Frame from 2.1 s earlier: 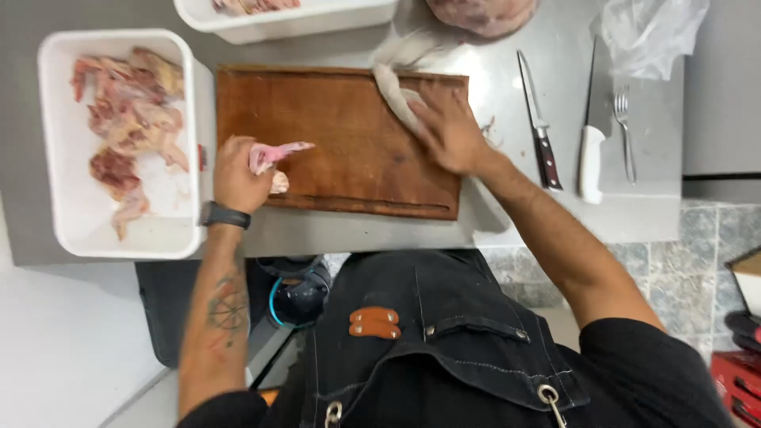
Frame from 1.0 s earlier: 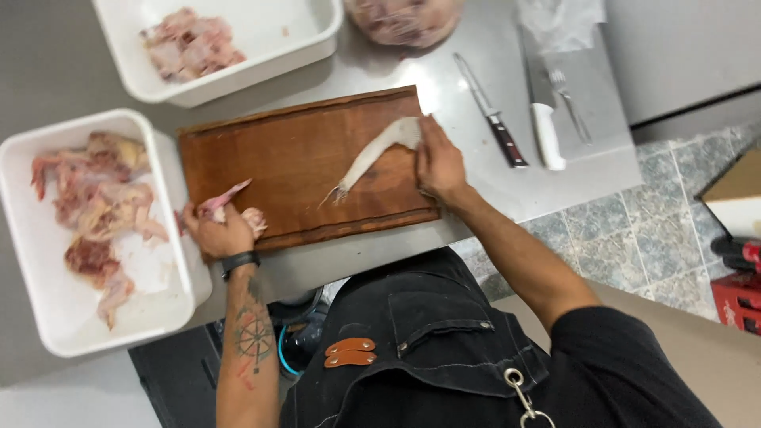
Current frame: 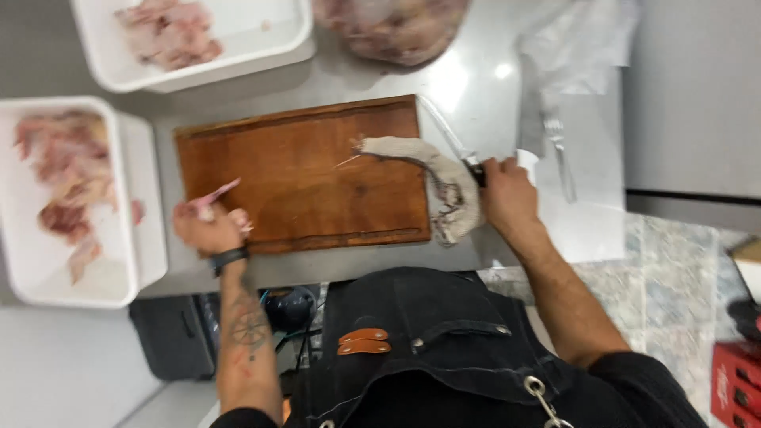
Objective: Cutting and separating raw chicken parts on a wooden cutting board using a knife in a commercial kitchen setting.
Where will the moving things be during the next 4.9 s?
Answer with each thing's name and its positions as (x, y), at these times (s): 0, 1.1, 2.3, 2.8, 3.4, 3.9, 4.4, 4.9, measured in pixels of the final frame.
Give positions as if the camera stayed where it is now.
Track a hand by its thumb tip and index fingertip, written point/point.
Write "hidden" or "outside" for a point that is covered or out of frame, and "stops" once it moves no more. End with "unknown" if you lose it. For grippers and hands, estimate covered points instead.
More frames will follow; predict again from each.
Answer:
dark-handled boning knife: (465, 156) (327, 216) (310, 226) (292, 234) (289, 230) (281, 219) (285, 226) (297, 228)
chicken wing (flat middle section): (207, 207) (284, 194) (276, 200) (272, 201) (270, 197) (269, 190) (271, 193) (283, 194)
left hand: (210, 204)/(190, 202) (283, 203)/(292, 197) (267, 211)/(260, 205) (266, 220)/(260, 214) (266, 213)/(259, 207) (268, 207)/(261, 202) (264, 208)/(258, 206) (271, 196)/(269, 187)
right hand: (485, 191)/(489, 168) (353, 258)/(334, 228) (337, 262)/(312, 233) (309, 273)/(295, 240) (306, 276)/(292, 236) (302, 266)/(285, 226) (299, 268)/(289, 230) (305, 262)/(298, 229)

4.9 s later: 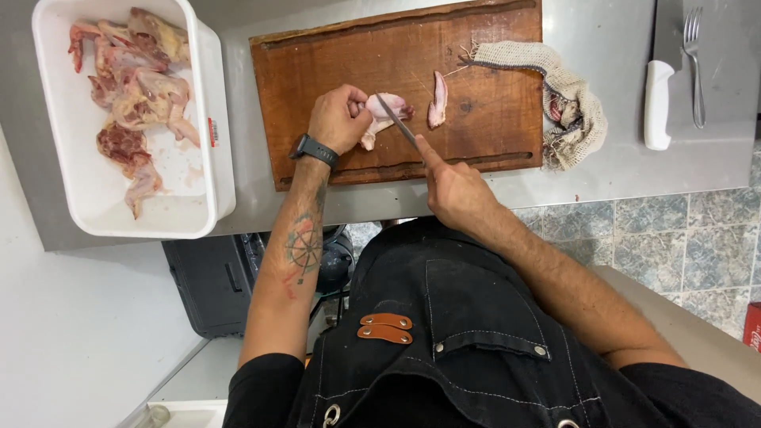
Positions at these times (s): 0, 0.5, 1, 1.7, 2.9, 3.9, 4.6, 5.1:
dark-handled boning knife: (414, 140) (414, 140) (398, 150) (370, 145) (409, 174) (424, 171) (464, 159) (414, 169)
chicken wing (flat middle section): (388, 108) (389, 114) (379, 121) (367, 128) (373, 144) (378, 145) stops
chicken drumette: hidden hidden hidden hidden (345, 156) (327, 160) (333, 158) (343, 161)
left hand: (368, 114)/(366, 104) (373, 126)/(368, 121) (374, 147)/(358, 127) (359, 158)/(345, 139) (351, 161)/(339, 153) (346, 179)/(327, 141) (346, 178)/(337, 145) (355, 176)/(344, 151)
right hand: (431, 176)/(417, 141) (439, 178)/(421, 143) (422, 176)/(401, 147) (395, 168)/(371, 144) (439, 211)/(418, 179) (450, 210)/(435, 176) (483, 193)/(470, 159) (457, 198)/(425, 169)

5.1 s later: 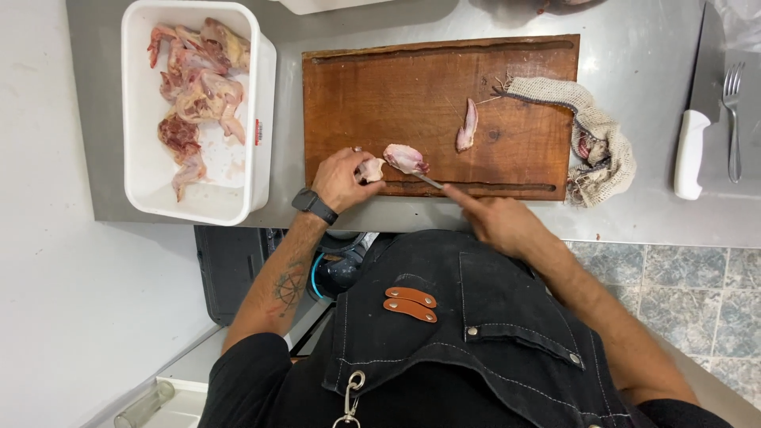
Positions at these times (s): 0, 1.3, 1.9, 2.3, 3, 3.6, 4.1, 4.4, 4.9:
dark-handled boning knife: (435, 184) (394, 149) (457, 176) (545, 180) (579, 153) (532, 172) (501, 168) (499, 166) (513, 156)
chicken wing (flat middle section): (405, 158) (434, 122) stops
chicken drumette: (370, 170) (370, 113) (370, 113) (376, 115) (385, 119) hidden hidden hidden hidden
left hand: (379, 185)/(372, 161) (365, 136)/(368, 135) (307, 123)/(293, 124) outside (398, 124)/(379, 106) (431, 108)/(427, 89) (449, 153)/(442, 119) (445, 143)/(420, 94) (445, 140)/(433, 118)
right hand: (473, 217)/(446, 186) (432, 176)/(403, 151) (485, 213)/(466, 178) (545, 223)/(548, 182) (578, 199)/(581, 161) (543, 217)/(536, 180) (511, 208)/(505, 173) (507, 206)/(502, 170) (516, 194)/(512, 160)

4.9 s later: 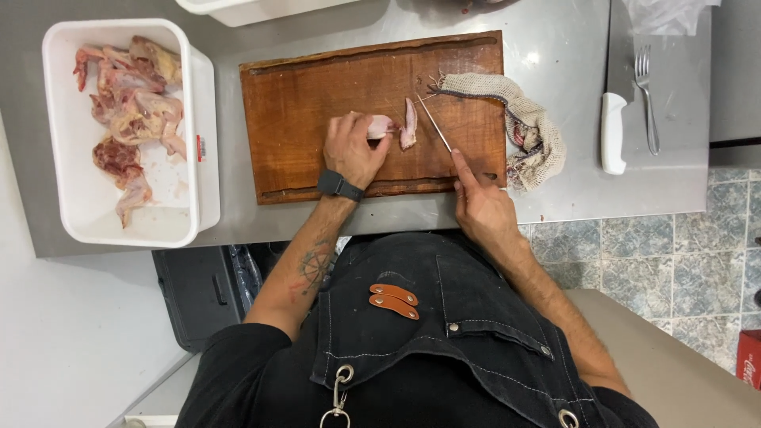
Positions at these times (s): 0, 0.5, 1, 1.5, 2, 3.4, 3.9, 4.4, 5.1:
beige knitted cloth: (528, 122) (528, 122) (528, 122) (528, 122) (528, 122) (503, 118) (496, 159) (489, 155) (481, 163)
dark-handled boning knife: (448, 147) (428, 99) stops
chicken wing (flat middle section): (378, 126) (365, 129) (353, 139) (361, 143) (361, 153) (450, 124) (502, 114) (482, 106) (470, 115)
left hand: (388, 138)/(373, 118) (372, 126)/(368, 131) (360, 141)/(358, 124) (363, 137)/(357, 138) (362, 139)/(356, 141) (458, 131)/(443, 123) (499, 101)/(493, 104) (479, 104)/(476, 106) (466, 128)/(471, 118)
right hand: (458, 184)/(451, 152) (406, 152)/(404, 138) (342, 147)/(347, 136) (342, 156)/(360, 166) (351, 166)/(367, 167) (507, 118)/(498, 127) (507, 113)/(498, 124) (499, 123)/(497, 126) (491, 148)/(485, 157)

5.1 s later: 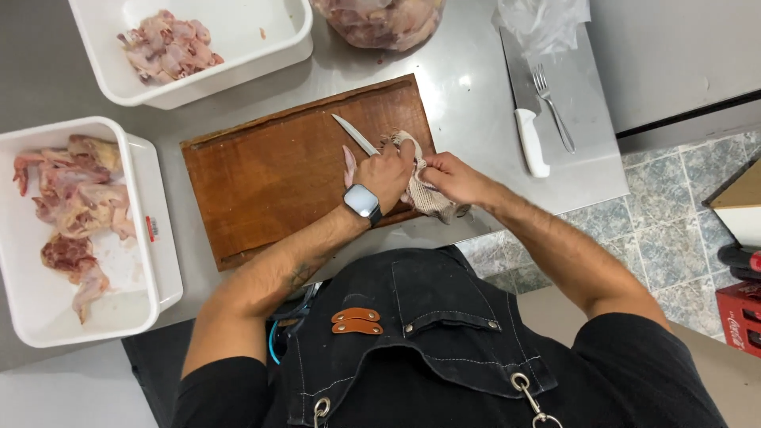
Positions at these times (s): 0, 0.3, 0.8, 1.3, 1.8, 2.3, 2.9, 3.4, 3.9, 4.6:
beige knitted cloth: (426, 190) (430, 193) (412, 168) (404, 159) (435, 142) stops
chicken wing (flat middle section): (402, 152) (400, 158) (396, 168) (387, 168) (286, 202) (288, 211) (283, 214) (284, 218) (287, 220) (288, 212)
left hand: (400, 165)/(402, 156) (405, 154)/(413, 143) (399, 181)/(383, 173) (395, 172)/(386, 169) (292, 196)/(290, 186) (292, 207)/(292, 206) (279, 214)/(279, 211) (297, 217)/(273, 194) (288, 223)/(280, 210) (290, 217)/(285, 209)
right hand: (426, 178)/(424, 187) (415, 174)/(422, 184) (413, 175)/(427, 182) (410, 166)/(407, 167) (350, 199)/(339, 186) (286, 210)/(288, 206) (281, 212)/(288, 215) (271, 208)/(282, 212) (277, 220)/(290, 219) (291, 212)/(293, 205)

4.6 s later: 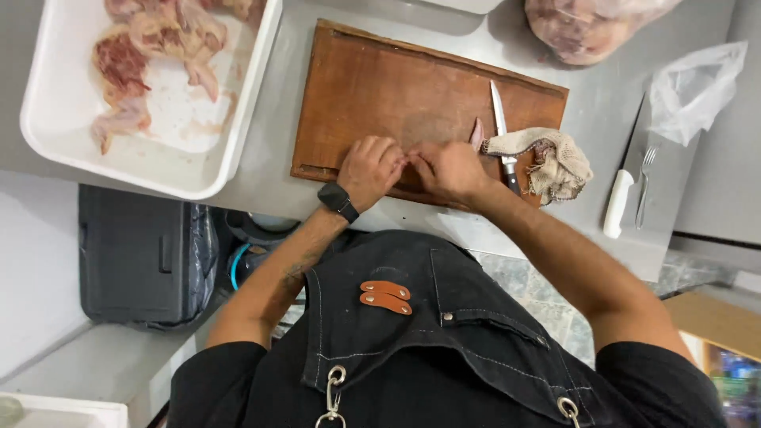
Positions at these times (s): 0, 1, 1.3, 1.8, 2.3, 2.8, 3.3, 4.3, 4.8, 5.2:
beige knitted cloth: (553, 160) (553, 160) (553, 160) (550, 168) (565, 190) (571, 182) (553, 175) (545, 183) (581, 174) (573, 175)
chicken wing (flat middle section): (404, 158) (450, 189) (461, 193) (530, 174) (566, 177) (551, 175) (536, 163) (540, 164) (541, 170) (527, 175)
left hand: (402, 163)/(400, 152) (466, 198)/(465, 191) (462, 196)/(458, 183) (535, 182)/(533, 180) (562, 186)/(563, 178) (538, 177)/(541, 173) (546, 170)/(535, 162) (558, 179)/(550, 176) (541, 174)/(542, 168) (527, 182)/(521, 177)
right hand: (413, 160)/(413, 154) (463, 207)/(466, 218) (475, 198)/(469, 213) (573, 167)/(574, 161) (574, 189)/(567, 185) (558, 194)/(550, 197) (532, 187)/(533, 189) (563, 183)/(566, 191) (544, 181)/(553, 195) (535, 181)/(545, 202)

